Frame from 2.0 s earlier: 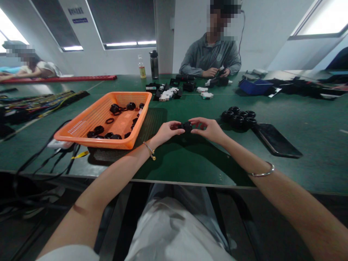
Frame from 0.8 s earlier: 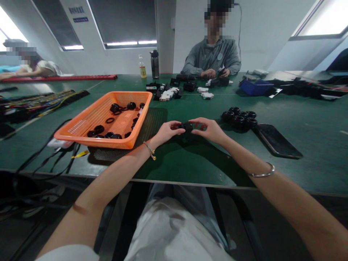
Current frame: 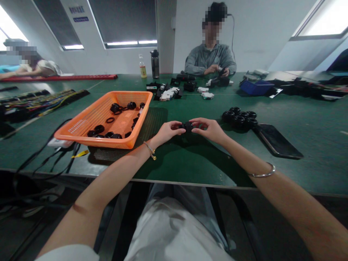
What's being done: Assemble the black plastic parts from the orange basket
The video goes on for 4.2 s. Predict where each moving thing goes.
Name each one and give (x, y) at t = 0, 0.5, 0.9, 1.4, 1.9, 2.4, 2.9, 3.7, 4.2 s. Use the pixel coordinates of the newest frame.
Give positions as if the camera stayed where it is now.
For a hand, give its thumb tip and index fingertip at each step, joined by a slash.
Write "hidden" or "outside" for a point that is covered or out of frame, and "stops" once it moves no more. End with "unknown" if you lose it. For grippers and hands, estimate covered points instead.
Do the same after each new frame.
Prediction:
left hand: (186, 131)/(184, 125) (186, 132)/(184, 125) (187, 134)/(184, 124) (187, 126)/(185, 126) (186, 126)/(184, 131) (187, 131)/(185, 126) (185, 123)/(184, 126) (188, 131)/(184, 133) (189, 139)/(185, 134)

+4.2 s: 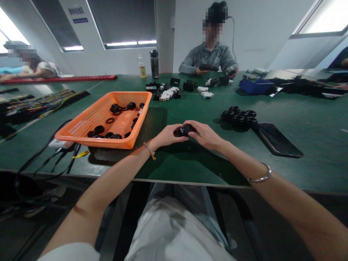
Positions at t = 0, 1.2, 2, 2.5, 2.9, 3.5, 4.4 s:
left hand: (189, 138)/(184, 134) (177, 120)/(180, 128) (177, 121)/(180, 129) (178, 118)/(181, 128) (180, 122)/(182, 126) (175, 118)/(177, 128) (175, 121)/(179, 128)
right hand: (187, 132)/(182, 127) (184, 127)/(183, 122) (185, 131)/(181, 122) (184, 129)/(182, 120) (187, 132)/(180, 122) (184, 123)/(181, 123) (181, 130)/(180, 122)

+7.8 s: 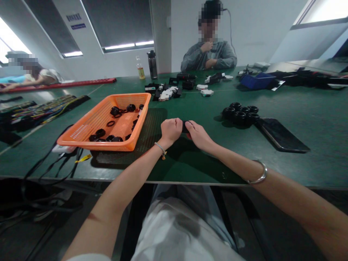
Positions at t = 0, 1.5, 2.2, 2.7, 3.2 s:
round black plastic assembly: (184, 127) (223, 113) hidden hidden hidden
left hand: (178, 119)/(179, 128) (182, 128)/(183, 129) (174, 109)/(171, 109) unknown
right hand: (184, 121)/(186, 131) (216, 115)/(221, 111) (210, 116)/(211, 109) (210, 118)/(210, 112) (210, 118)/(210, 114)

